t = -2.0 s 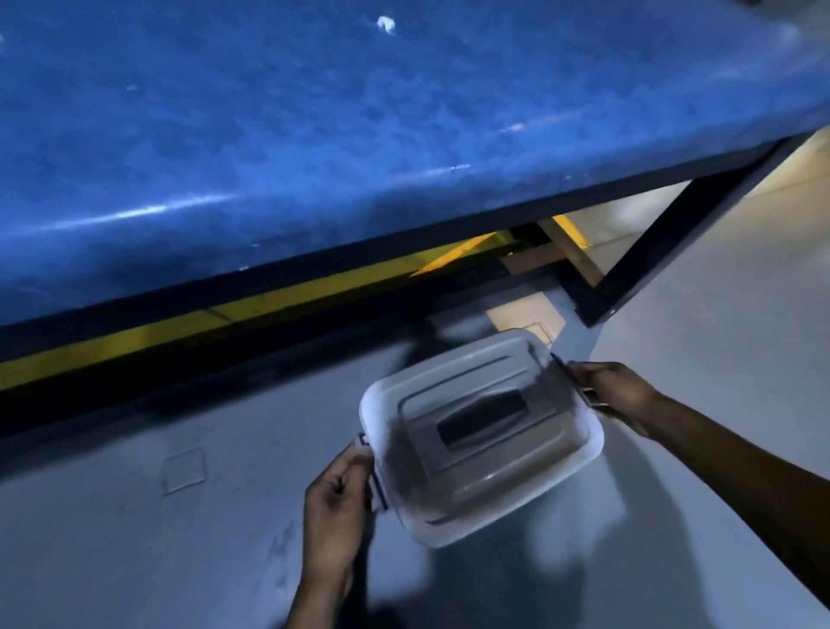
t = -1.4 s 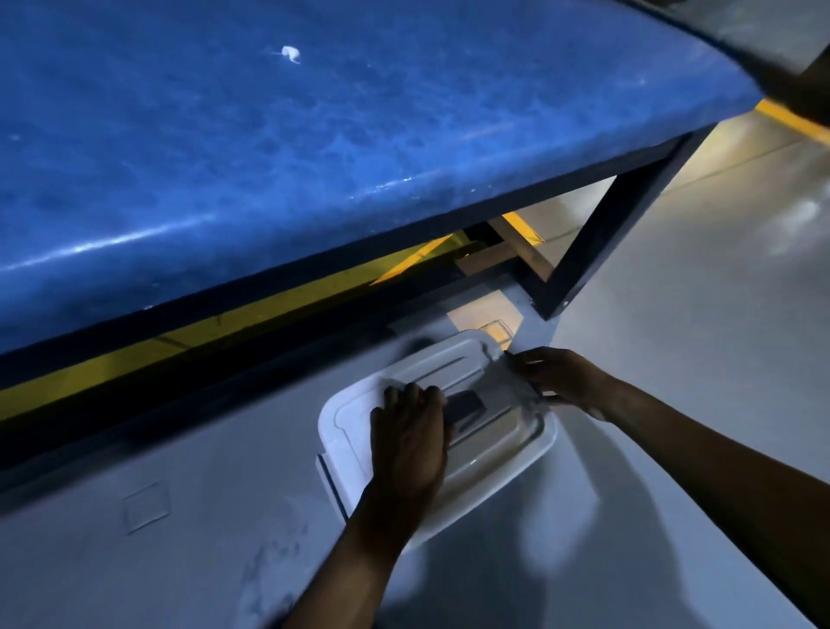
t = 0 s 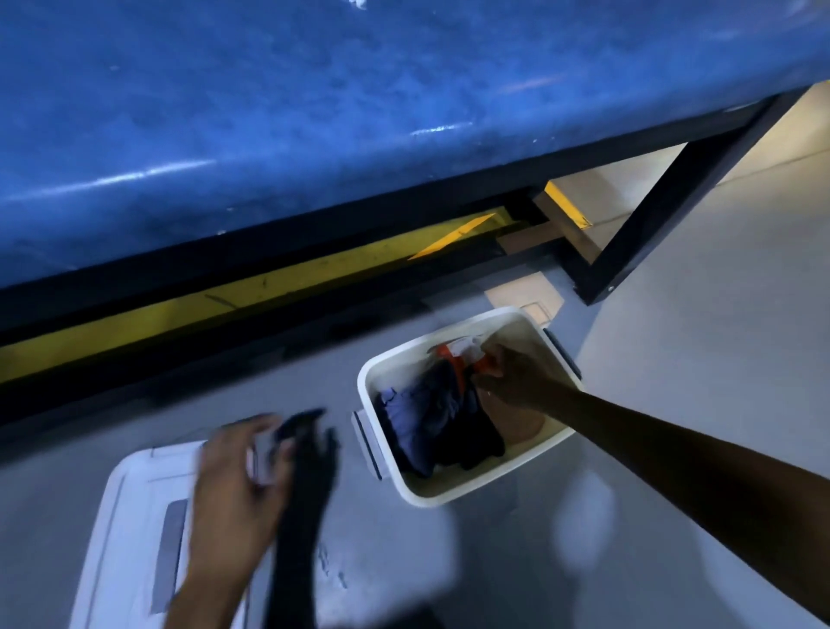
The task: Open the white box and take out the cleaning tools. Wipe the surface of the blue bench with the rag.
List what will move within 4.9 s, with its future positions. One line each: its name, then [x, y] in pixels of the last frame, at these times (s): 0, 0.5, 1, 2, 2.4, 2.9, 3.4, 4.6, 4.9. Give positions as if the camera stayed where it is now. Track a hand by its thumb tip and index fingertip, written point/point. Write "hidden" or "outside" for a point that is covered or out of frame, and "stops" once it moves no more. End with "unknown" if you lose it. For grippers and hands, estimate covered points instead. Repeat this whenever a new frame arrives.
pink spray bottle: [499, 389] [517, 340] [474, 305] [313, 407] stops
blue rag: [418, 412] [415, 408] [348, 401] [166, 527] [165, 531] [171, 525] [168, 519] outside outside
dark blue rag: [469, 438] [469, 438] [469, 438] [469, 438] [425, 400] [372, 404] [310, 500] hidden hidden
left hand: [290, 444]/[288, 428] [468, 431]/[480, 386] [356, 435]/[338, 378] [192, 540]/[169, 523] [184, 544]/[164, 522] [200, 544]/[162, 525] [187, 561]/[148, 516] outside outside
right hand: [474, 369]/[485, 357] [529, 322]/[532, 305] [475, 300]/[492, 289] [335, 359]/[352, 346] [381, 427]/[403, 408] [329, 463]/[336, 411] [259, 548]/[284, 458] outside outside

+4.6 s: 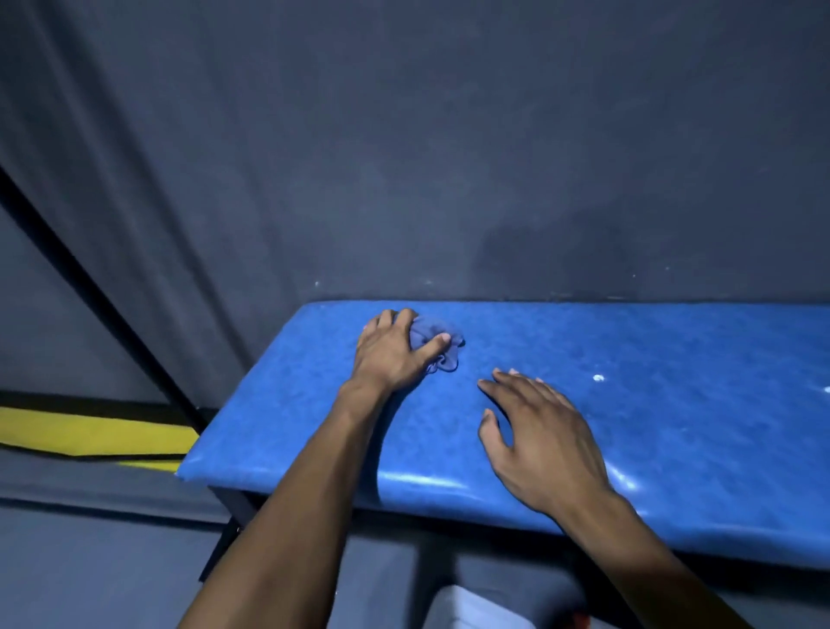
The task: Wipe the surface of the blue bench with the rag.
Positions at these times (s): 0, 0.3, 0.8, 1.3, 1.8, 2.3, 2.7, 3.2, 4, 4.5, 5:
blue rag: [432, 345] [371, 366] [398, 366] [403, 362] [399, 369] [425, 332] [394, 348] [411, 380] [523, 353] [620, 413] [599, 413]
left hand: [445, 337]/[415, 324] [378, 372]/[356, 358] [403, 377]/[397, 359] [411, 371]/[397, 350] [405, 381]/[403, 356] [435, 342]/[421, 321] [399, 353]/[392, 335] [425, 396]/[415, 379] [541, 344]/[547, 348] [639, 434]/[616, 410] [613, 434]/[595, 407]
right hand: [489, 416]/[485, 388] [480, 425]/[493, 395] [499, 429]/[511, 396] [501, 427]/[510, 390] [502, 429]/[510, 391] [502, 430]/[508, 393] [502, 431]/[509, 393] [504, 434]/[510, 396] [723, 441]/[701, 386] [724, 439]/[702, 391] [730, 439]/[702, 392]

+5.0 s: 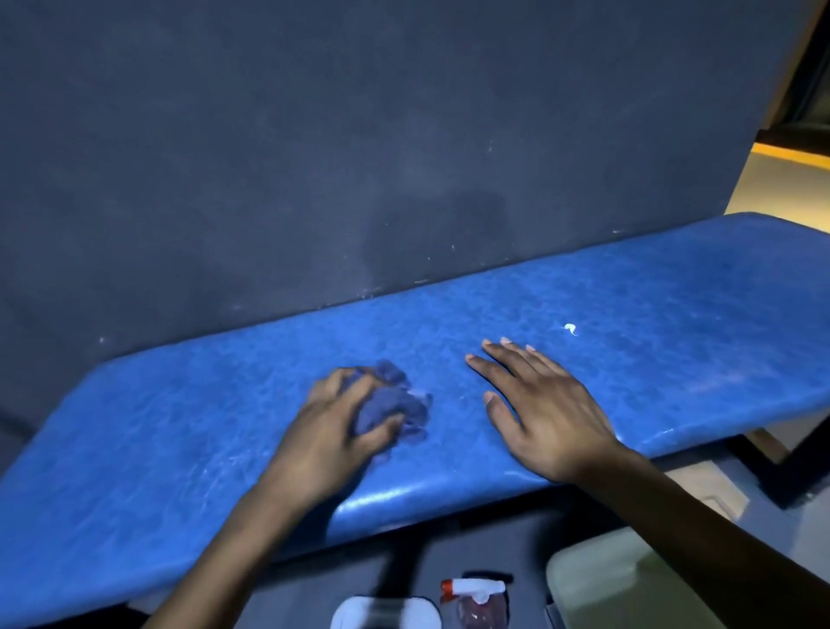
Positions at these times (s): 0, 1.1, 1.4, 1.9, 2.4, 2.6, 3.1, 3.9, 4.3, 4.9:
blue rag: [388, 405] [427, 372] [356, 338] [399, 333] [413, 338] [409, 391] [390, 381] [477, 308] [597, 305] [622, 347]
left hand: [396, 424]/[390, 399] [437, 388]/[434, 360] [364, 337]/[354, 325] [409, 337]/[396, 320] [424, 342]/[409, 326] [418, 398]/[406, 379] [399, 385]/[384, 367] [488, 312]/[498, 302] [613, 312]/[597, 298] [636, 366]/[618, 347]
right hand: [492, 395]/[475, 357] [497, 390]/[480, 359] [497, 389]/[479, 357] [500, 392]/[480, 357] [498, 391]/[478, 357] [497, 392]/[477, 357] [498, 392]/[478, 358] [658, 344]/[651, 313] [650, 346]/[647, 313] [663, 349]/[650, 311]

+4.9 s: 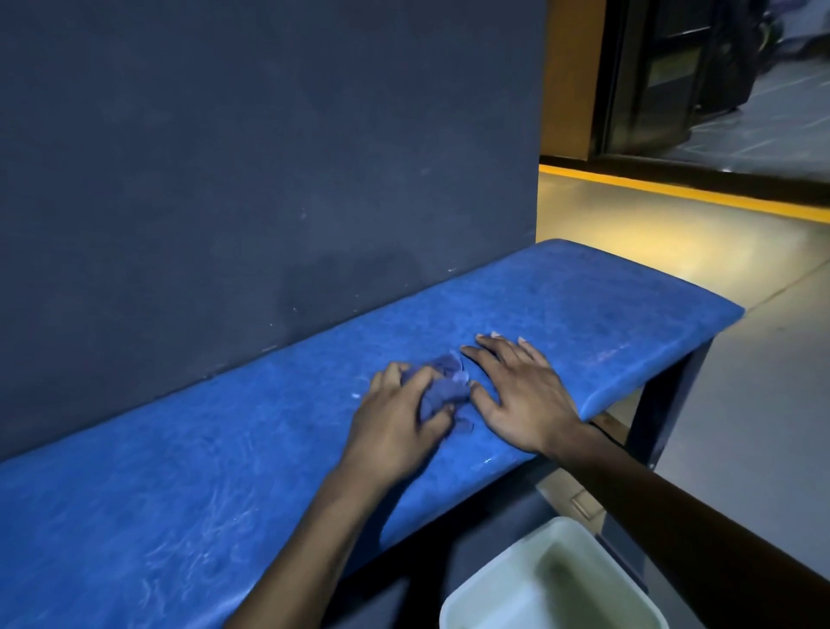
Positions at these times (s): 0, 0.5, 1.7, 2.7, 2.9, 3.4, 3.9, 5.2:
blue rag: [440, 389] [401, 424] [381, 355] [366, 394] [375, 383] [379, 339] [334, 389] [344, 359]
left hand: [449, 407]/[441, 388] [405, 446]/[415, 422] [389, 337]/[371, 333] [371, 398]/[357, 381] [389, 385]/[376, 373] [391, 348]/[383, 337] [348, 393]/[342, 380] [357, 355]/[338, 351]

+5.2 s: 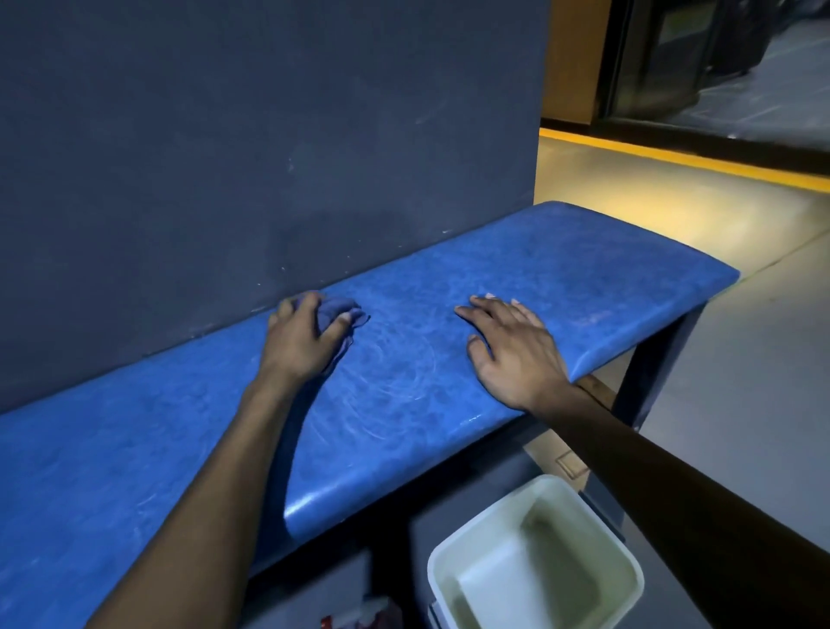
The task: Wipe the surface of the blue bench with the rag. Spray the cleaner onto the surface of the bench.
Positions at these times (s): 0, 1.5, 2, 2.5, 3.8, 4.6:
pink spray bottle: [366, 619] [366, 619] [366, 619] [366, 619] outside outside
blue rag: [333, 320] [375, 337] [386, 387] outside hidden outside
left hand: [346, 316]/[327, 312] [388, 349]/[379, 325] [402, 400]/[395, 369] outside outside outside
right hand: [475, 337]/[462, 309] [473, 339]/[462, 312] [470, 343]/[462, 319] [412, 354]/[420, 334] [338, 411]/[332, 375] [130, 531]/[129, 473]

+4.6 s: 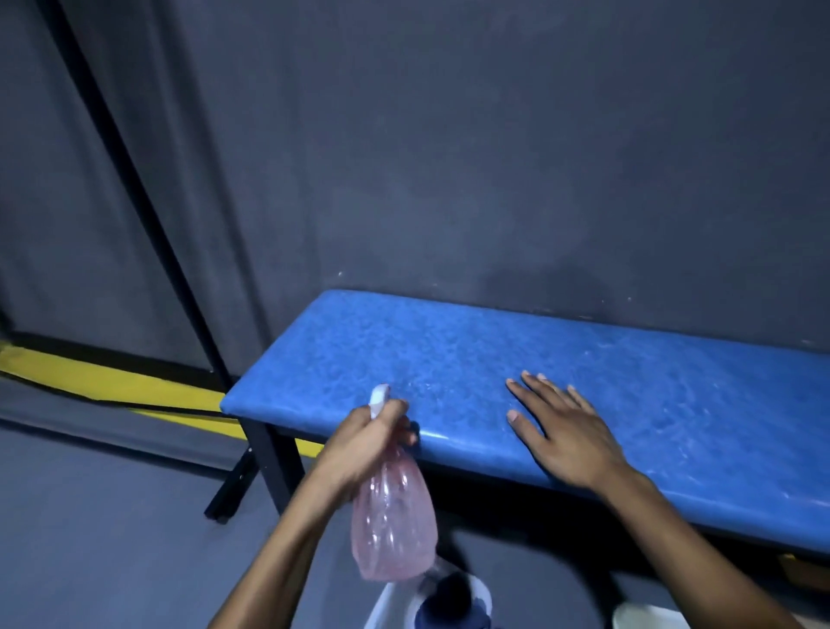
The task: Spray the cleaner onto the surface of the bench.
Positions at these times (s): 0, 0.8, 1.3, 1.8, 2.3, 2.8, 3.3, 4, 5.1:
pink spray bottle: [392, 499] [394, 516] [373, 433] [438, 496] [575, 514] [582, 544] [573, 537] [649, 504] [753, 530]
left hand: [406, 404]/[415, 432] [426, 405]/[423, 446] [412, 346]/[411, 380] [491, 388]/[496, 417] [600, 416]/[628, 436] [622, 434]/[637, 447] [619, 427]/[629, 440] [737, 406]/[727, 427] [819, 448]/[820, 457]
right hand: [516, 412]/[513, 378] [517, 410]/[514, 376] [516, 412]/[513, 378] [571, 415]/[573, 378] [686, 429]/[700, 398] [687, 430]/[697, 396] [684, 430]/[697, 397] [792, 425]/[809, 398] outside

